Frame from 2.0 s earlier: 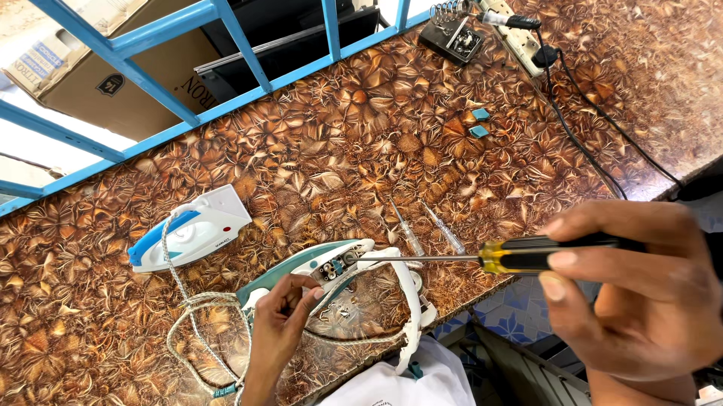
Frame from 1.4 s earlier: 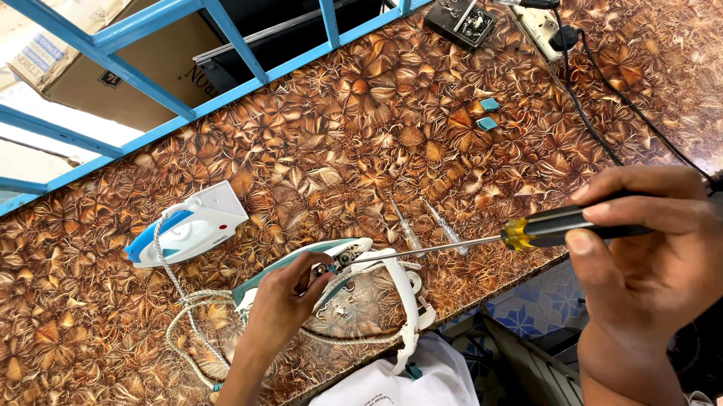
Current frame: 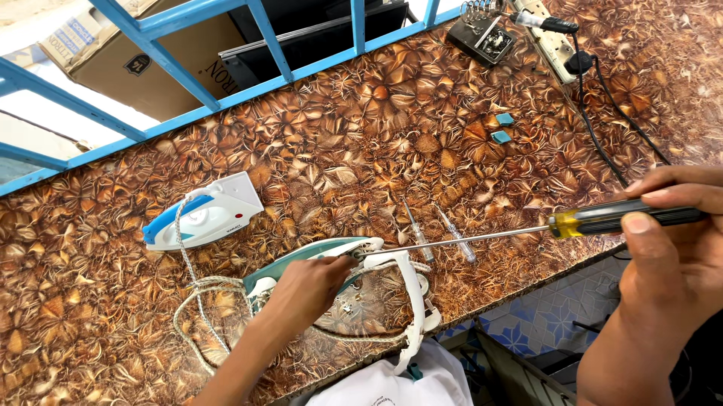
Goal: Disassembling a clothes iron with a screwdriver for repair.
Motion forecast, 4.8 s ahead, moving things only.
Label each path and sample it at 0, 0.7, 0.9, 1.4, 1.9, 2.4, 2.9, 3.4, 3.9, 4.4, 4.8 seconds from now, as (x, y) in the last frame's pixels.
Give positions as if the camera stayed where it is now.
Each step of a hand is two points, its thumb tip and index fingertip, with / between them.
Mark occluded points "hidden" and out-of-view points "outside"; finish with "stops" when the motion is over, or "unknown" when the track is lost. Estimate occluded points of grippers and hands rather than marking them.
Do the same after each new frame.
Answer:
long screwdriver with black and yellow handle: (563, 224) (624, 247) (632, 252) (642, 256) (654, 264) (651, 259) (653, 258) (639, 259) (550, 228) (540, 211) (533, 203)
left hand: (351, 274)/(356, 263) (348, 256)/(341, 267) (347, 255)/(341, 267) (342, 248)/(344, 258) (345, 259)/(344, 256) (344, 258)/(344, 258) (345, 257)/(346, 257) (345, 233)/(347, 231) (223, 259)/(223, 252) (217, 262)/(230, 262) (208, 260)/(242, 270)
right hand: (635, 214)/(657, 202) (714, 253)/(720, 227) (722, 258)/(719, 231) outside outside outside outside outside (615, 219)/(641, 206) (603, 195)/(629, 185) (592, 187)/(617, 176)

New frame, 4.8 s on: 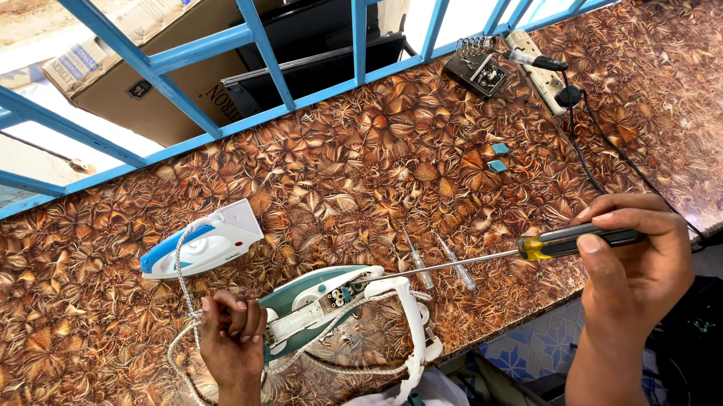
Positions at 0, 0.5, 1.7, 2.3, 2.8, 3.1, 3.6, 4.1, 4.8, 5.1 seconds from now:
long screwdriver with black and yellow handle: (530, 248) (484, 287) (330, 306) (331, 365) (369, 345) (370, 312) (297, 265) (271, 268) (297, 246) (331, 239)
opened teal and white iron body: (315, 306) (312, 303) (307, 302) (301, 315) (305, 322) (311, 314) (331, 304) stops
white plastic iron handle cover: (413, 319) (413, 319) (413, 319) (413, 319) (413, 319) (413, 319) (421, 322) (456, 272) (434, 233) (487, 272)
left hand: (206, 300)/(240, 310) (309, 291)/(315, 303) (314, 274)/(312, 283) (339, 294)/(351, 305) (354, 296)/(364, 298) (346, 296)/(345, 315) (343, 278)/(342, 275) (325, 278)/(327, 272) (341, 264)/(338, 261) (360, 256)/(354, 253)
right hand: (586, 235)/(610, 225) (512, 298)/(564, 275) (358, 276)/(347, 291) outside/(327, 331) (432, 337)/(351, 293) (417, 330)/(350, 373) (402, 333)/(426, 276) (428, 255)/(418, 232) (406, 233)/(393, 218) (415, 210)/(383, 176)

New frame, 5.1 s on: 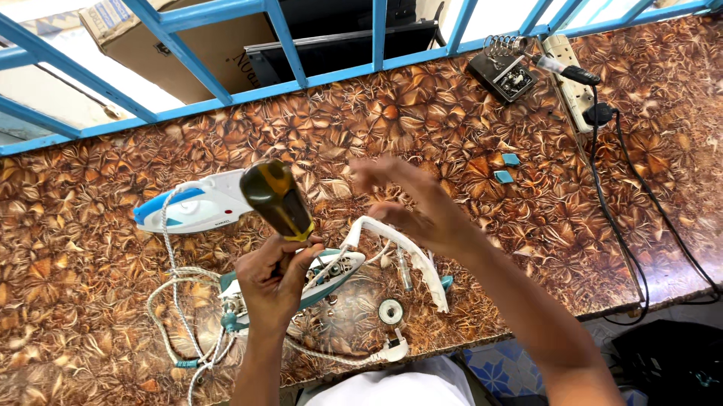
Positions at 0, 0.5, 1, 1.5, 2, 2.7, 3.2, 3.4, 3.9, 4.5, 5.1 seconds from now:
long screwdriver with black and yellow handle: (294, 226) (284, 256) (285, 258) (235, 258) (256, 266) (259, 243) (306, 259) (302, 243) (355, 222) (525, 256) (525, 284)
left hand: (320, 248)/(316, 243) (312, 258)/(300, 252) (296, 265)/(281, 306) (298, 260)/(282, 280) (279, 269)/(268, 274) (290, 278)/(282, 258) (305, 278)/(324, 265) (306, 267)/(312, 261) (258, 281)/(275, 277) (311, 266)/(317, 260) (314, 268)/(322, 263)
right hand: (375, 212)/(353, 171) (195, 271)/(155, 260) (200, 218)/(164, 269) (199, 365)/(194, 266) (224, 370)/(192, 254) (291, 258)/(274, 261) (318, 263)/(300, 264) (303, 283)/(301, 257) (344, 256)/(311, 227) (478, 260)/(449, 260) (498, 278)/(478, 278)

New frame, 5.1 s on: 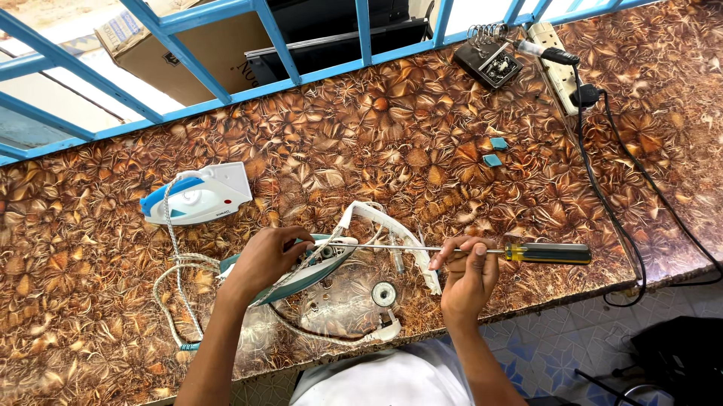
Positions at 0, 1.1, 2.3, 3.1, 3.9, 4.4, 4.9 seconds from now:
long screwdriver with black and yellow handle: (511, 251) (547, 257) (477, 245) (433, 236) (171, 283) (166, 297) (246, 284)
opened teal and white iron body: (289, 268) (290, 269) (290, 269) (290, 269) (243, 276) (226, 283) (246, 276)
white plastic iron handle cover: (403, 233) (403, 233) (403, 233) (403, 233) (403, 233) (374, 229) (334, 223)
left hand: (310, 247)/(317, 243) (297, 243)/(304, 262) (317, 293)/(330, 317) (308, 290)/(322, 309) (318, 255)/(327, 256) (320, 266)/(320, 257) (335, 254)/(322, 257)
right hand: (485, 247)/(465, 248) (513, 253)/(496, 260) (438, 245)/(425, 251) (391, 239)/(378, 248) (171, 267)/(183, 233) (137, 318)/(171, 272) (277, 248)/(234, 283)

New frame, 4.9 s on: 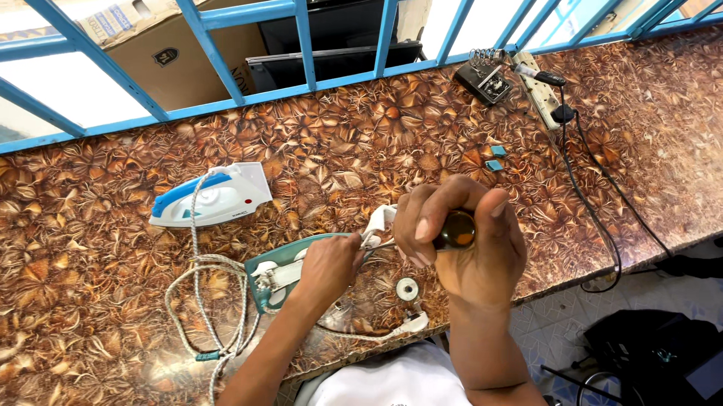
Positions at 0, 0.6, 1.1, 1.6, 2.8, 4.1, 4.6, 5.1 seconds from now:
long screwdriver with black and yellow handle: (447, 232) (510, 208) (494, 196) (491, 185) (394, 206) (464, 195) (513, 197) (526, 206)
opened teal and white iron body: (303, 268) (346, 254) (346, 254) (346, 254) (346, 254) (346, 254) (316, 263) (311, 263)
white plastic iron handle cover: (384, 217) (372, 250) (395, 237) stops
left hand: (364, 252)/(351, 255) (298, 200)/(290, 206) (369, 270)/(349, 286) (396, 270)/(372, 280) (391, 228)/(386, 228) (365, 235)/(359, 242) (349, 258)/(357, 253) (344, 258)/(352, 253)
right hand: (496, 194)/(422, 236) (565, 210)/(516, 192) (553, 183)/(472, 135) (552, 174)/(474, 177) (395, 211)/(380, 214) (435, 208)/(414, 189) (475, 209)/(453, 192) (488, 217)/(467, 199)

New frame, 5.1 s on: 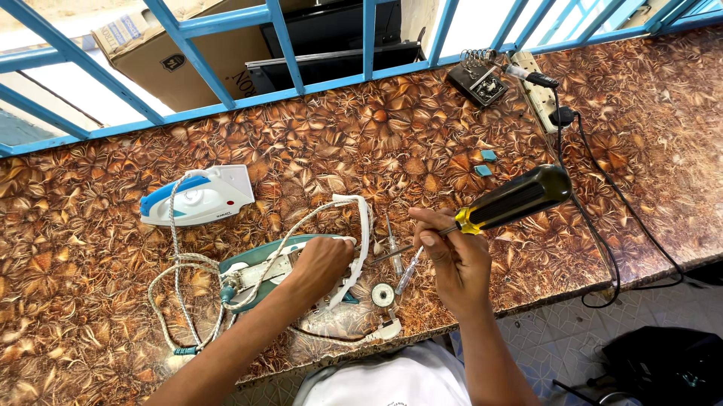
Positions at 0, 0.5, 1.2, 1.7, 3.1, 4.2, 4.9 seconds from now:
long screwdriver with black and yellow handle: (468, 221) (475, 227) (473, 210) (459, 203) (323, 193) (313, 202) (289, 228)
opened teal and white iron body: (287, 267) (285, 267) (294, 264) (294, 264) (281, 264) (265, 276) (229, 284)
left hand: (323, 263)/(332, 258) (327, 257)/(332, 255) (266, 236)/(270, 248) (250, 232)/(274, 265) (323, 233)/(333, 230) (300, 259)/(294, 260) (296, 241)/(296, 250)
right hand: (428, 231)/(411, 212) (436, 237)/(419, 219) (428, 213)/(413, 204) (416, 209)/(400, 203) (327, 222)/(320, 188) (295, 215)/(285, 195) (301, 225)/(257, 261)

